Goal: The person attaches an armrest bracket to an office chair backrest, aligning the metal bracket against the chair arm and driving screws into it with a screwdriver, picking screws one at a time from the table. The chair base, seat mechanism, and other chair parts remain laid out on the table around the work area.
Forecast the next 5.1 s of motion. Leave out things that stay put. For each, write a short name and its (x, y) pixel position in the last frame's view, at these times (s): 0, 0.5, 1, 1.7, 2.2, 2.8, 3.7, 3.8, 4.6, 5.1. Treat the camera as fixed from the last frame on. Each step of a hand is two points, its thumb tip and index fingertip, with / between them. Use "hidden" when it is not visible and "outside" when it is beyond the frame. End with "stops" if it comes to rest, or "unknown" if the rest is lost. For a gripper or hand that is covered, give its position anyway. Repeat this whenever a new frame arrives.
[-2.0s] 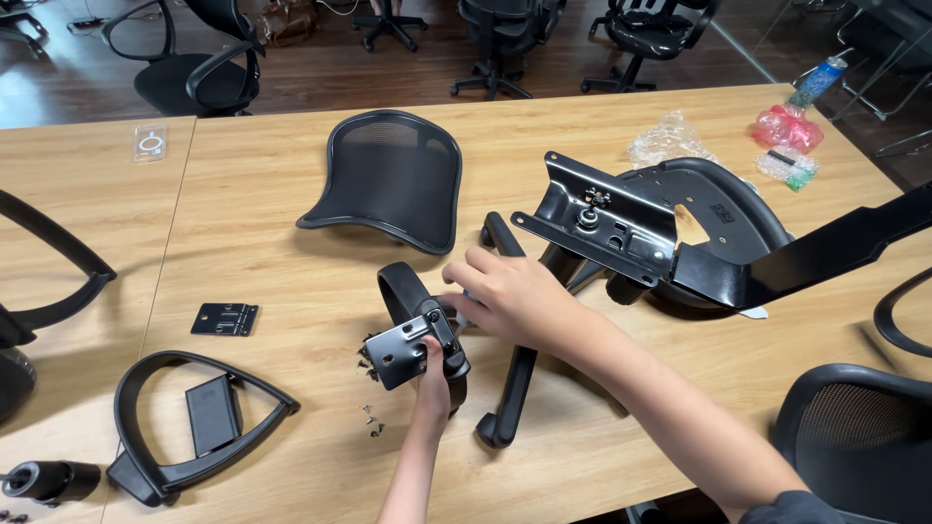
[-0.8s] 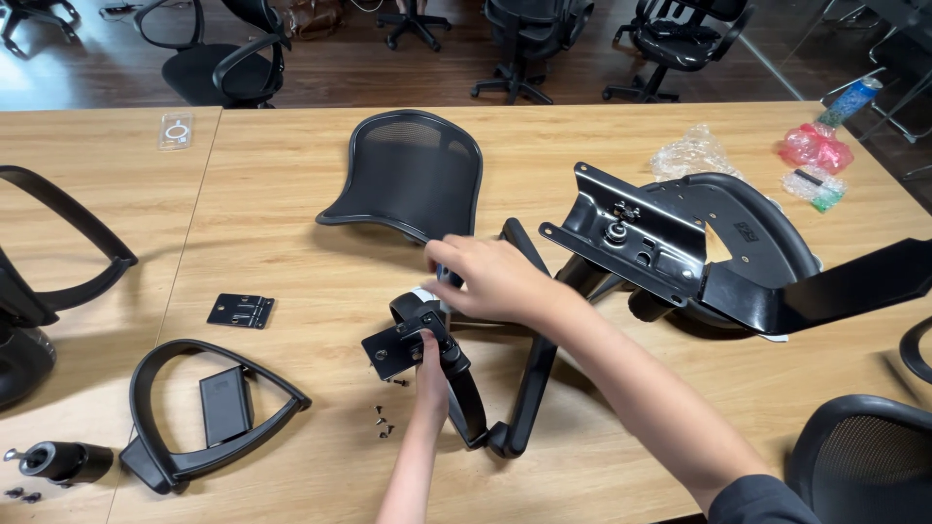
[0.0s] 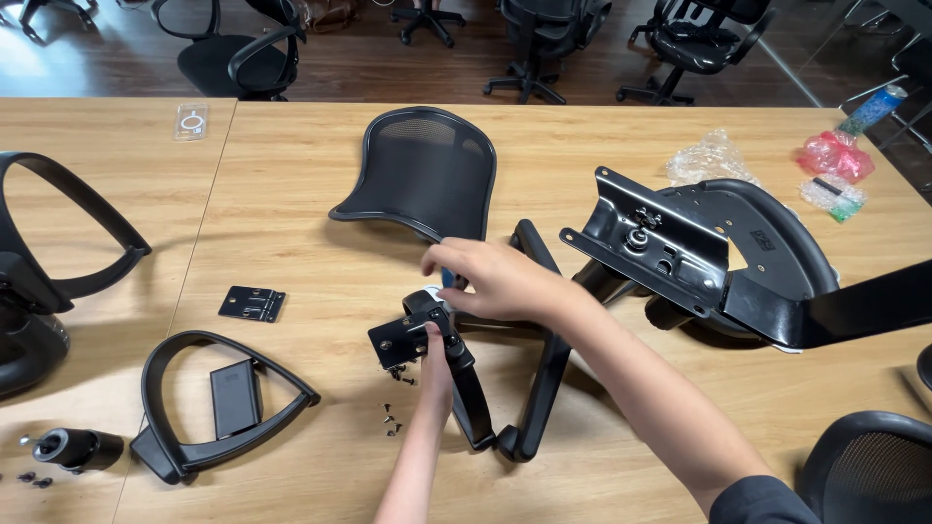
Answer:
black armrest with metal bracket: (444, 354) (451, 351) (450, 348) (450, 343) (447, 343) (447, 344) (445, 347) (445, 347) (442, 349) (433, 310)
blue-handled screwdriver: (450, 284) (461, 279) (464, 277) (459, 274) (451, 282) (456, 281) (450, 287) (450, 282) (445, 283) (526, 316)
left hand: (429, 323)/(463, 335) (443, 320)/(466, 327) (437, 319)/(461, 324) (458, 343)/(457, 331) (455, 344)/(454, 332) (454, 345)/(455, 346) (442, 337)/(452, 334) (440, 336)/(451, 330) (477, 359)/(462, 351) (485, 361)/(482, 357)
right hand: (438, 295)/(432, 269) (435, 280)/(458, 262) (443, 279)/(467, 264) (437, 278)/(467, 258) (434, 292)/(438, 276) (446, 295)/(443, 277) (438, 292)/(441, 264) (425, 291)/(432, 265) (443, 296)/(437, 277) (535, 330)/(532, 300)

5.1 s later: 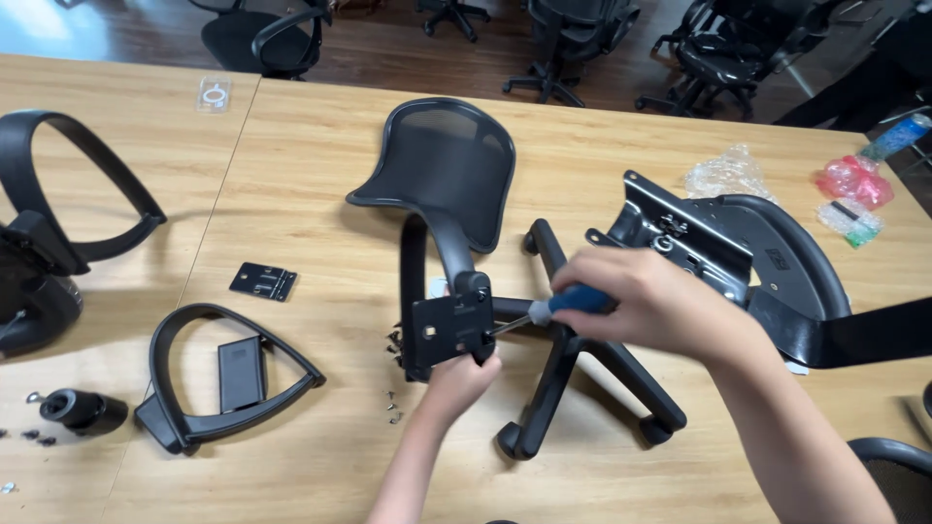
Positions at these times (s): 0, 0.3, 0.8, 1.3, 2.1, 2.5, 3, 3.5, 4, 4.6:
black armrest with metal bracket: (449, 298) (441, 285) (429, 269) (443, 272) (452, 292) (485, 303) (486, 307) (487, 299) (478, 298) (476, 297)
blue-handled screwdriver: (553, 309) (584, 327) (548, 336) (547, 341) (518, 314) (539, 317) (540, 323) (544, 314) (531, 312) (535, 313)
left hand: (498, 353)/(494, 348) (449, 328)/(463, 353) (467, 297)/(463, 310) (461, 292)/(464, 290) (471, 314)/(502, 326) (443, 305)/(456, 293) (447, 305)/(452, 325) (491, 336)/(487, 314) (497, 344)/(500, 333) (457, 313)/(476, 315)
right hand: (562, 323)/(561, 293) (595, 344)/(607, 315) (567, 364)/(575, 339) (582, 372)/(585, 359) (470, 364)/(488, 326) (489, 362)/(519, 342) (494, 377)/(525, 354) (497, 365)/(528, 341) (488, 358)/(513, 341) (488, 361)/(519, 341)

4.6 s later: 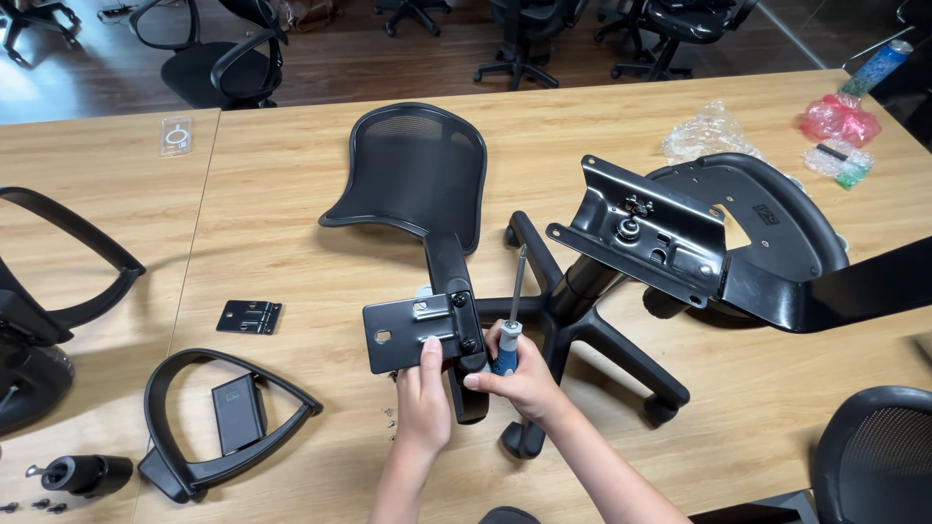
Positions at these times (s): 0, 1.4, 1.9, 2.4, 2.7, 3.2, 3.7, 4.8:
black armrest with metal bracket: (449, 320) (452, 328) (450, 304) (430, 275) (426, 272) (429, 272) (427, 274) (420, 271)
blue-handled screwdriver: (511, 327) (516, 333) (496, 313) (550, 335) (550, 342) (536, 336) (517, 311) (515, 314)
left hand: (429, 341)/(453, 337) (461, 358)/(470, 368) (467, 330)/(474, 332) (471, 321)/(464, 314) (469, 319)/(461, 314) (467, 313)/(463, 312) (463, 309)/(462, 308) (461, 302)/(457, 304)
right hand: (469, 384)/(499, 358) (474, 391)/(503, 361) (467, 357)/(479, 332) (562, 362)/(568, 358) (572, 370)/(575, 360) (559, 361)/(563, 356) (516, 323)/(530, 295) (525, 332)/(528, 295)

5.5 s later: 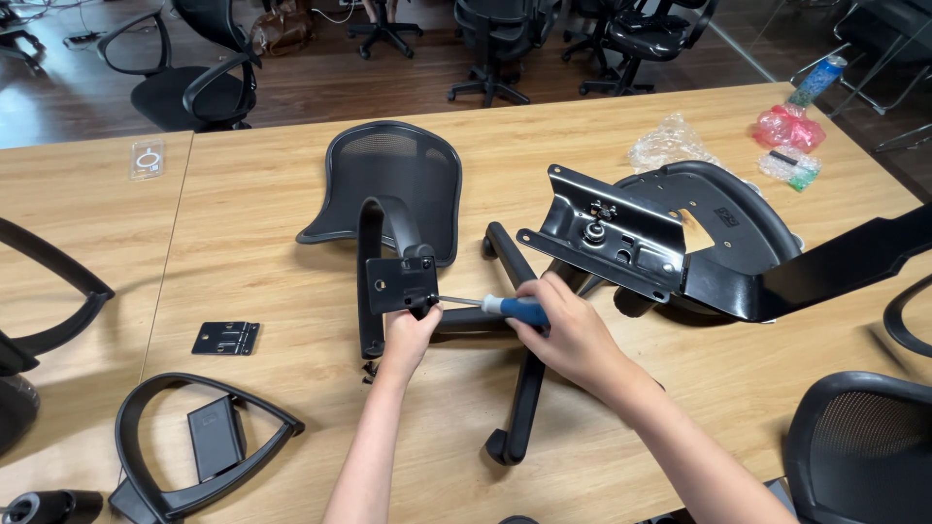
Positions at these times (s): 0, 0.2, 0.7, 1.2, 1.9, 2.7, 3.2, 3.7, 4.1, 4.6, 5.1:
black armrest with metal bracket: (398, 275) (395, 272) (398, 270) (393, 270) (388, 266) stops
blue-handled screwdriver: (499, 306) (499, 309) (509, 307) (506, 313) (508, 318) (507, 330) (508, 331) (510, 327) (509, 336) (512, 334) (512, 323)
left hand: (441, 304)/(436, 302) (441, 306)/(435, 306) (444, 313)/(442, 309) (439, 307)/(439, 311) (436, 308)/(422, 273) (434, 310)/(416, 266) (434, 315)/(429, 283) (439, 311)/(417, 265) (436, 312)/(421, 277) (441, 314)/(429, 281) (438, 309)/(429, 279)
right hand: (513, 323)/(518, 296) (507, 320)/(528, 307) (520, 305)/(535, 308) (513, 335)/(539, 310) (524, 333)/(530, 313) (509, 359)/(528, 331) (510, 346)/(514, 340) (526, 353)/(529, 339) (514, 340)/(520, 347) (529, 329)/(536, 336) (533, 337)/(534, 322)

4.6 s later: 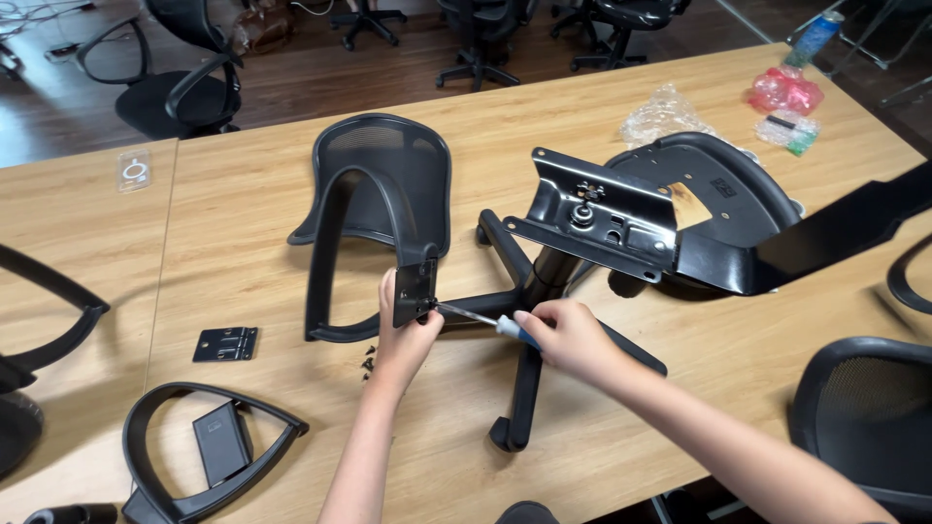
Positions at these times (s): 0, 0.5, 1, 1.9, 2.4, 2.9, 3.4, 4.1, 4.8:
black armrest with metal bracket: (382, 262) (380, 260) (379, 260) (383, 259) (394, 269) (396, 270) (397, 272) (393, 271) (414, 279)
blue-handled screwdriver: (504, 325) (501, 314) (497, 317) (508, 326) (509, 319) (510, 319) (511, 317) (508, 316) (505, 290)
left hand: (432, 310)/(417, 277) (429, 304)/(418, 275) (427, 303)/(412, 266) (428, 310)/(417, 270) (439, 315)/(435, 316) (442, 314)/(440, 318) (443, 317)/(439, 321) (442, 317)/(439, 316) (458, 317)/(451, 312)
right hand: (520, 319)/(528, 325) (524, 327)/(523, 311) (520, 336)/(516, 318) (517, 340)/(521, 331) (520, 329)/(529, 319) (525, 325)/(531, 324) (522, 333)/(529, 311) (518, 323)/(522, 302) (504, 287)/(519, 248)

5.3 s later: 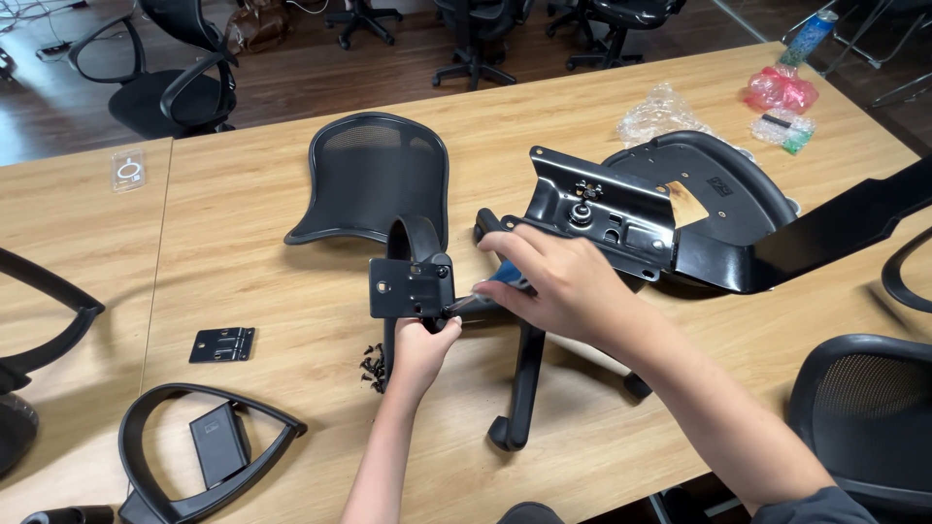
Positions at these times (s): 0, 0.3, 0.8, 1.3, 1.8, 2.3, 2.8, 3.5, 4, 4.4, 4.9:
blue-handled screwdriver: (494, 284) (482, 273) (476, 285) (474, 284) (465, 285) (471, 280) (468, 285) (467, 284) (470, 286) (467, 286) (473, 280)
right hand: (484, 289)/(483, 246) (470, 280)/(479, 241) (461, 299)/(446, 259) (468, 292)/(459, 243) (459, 293)/(459, 241) (460, 285)/(473, 253) (468, 295)/(456, 268) (451, 285)/(476, 261) (454, 288)/(475, 271) (455, 299)/(467, 263) (459, 286)/(478, 267)

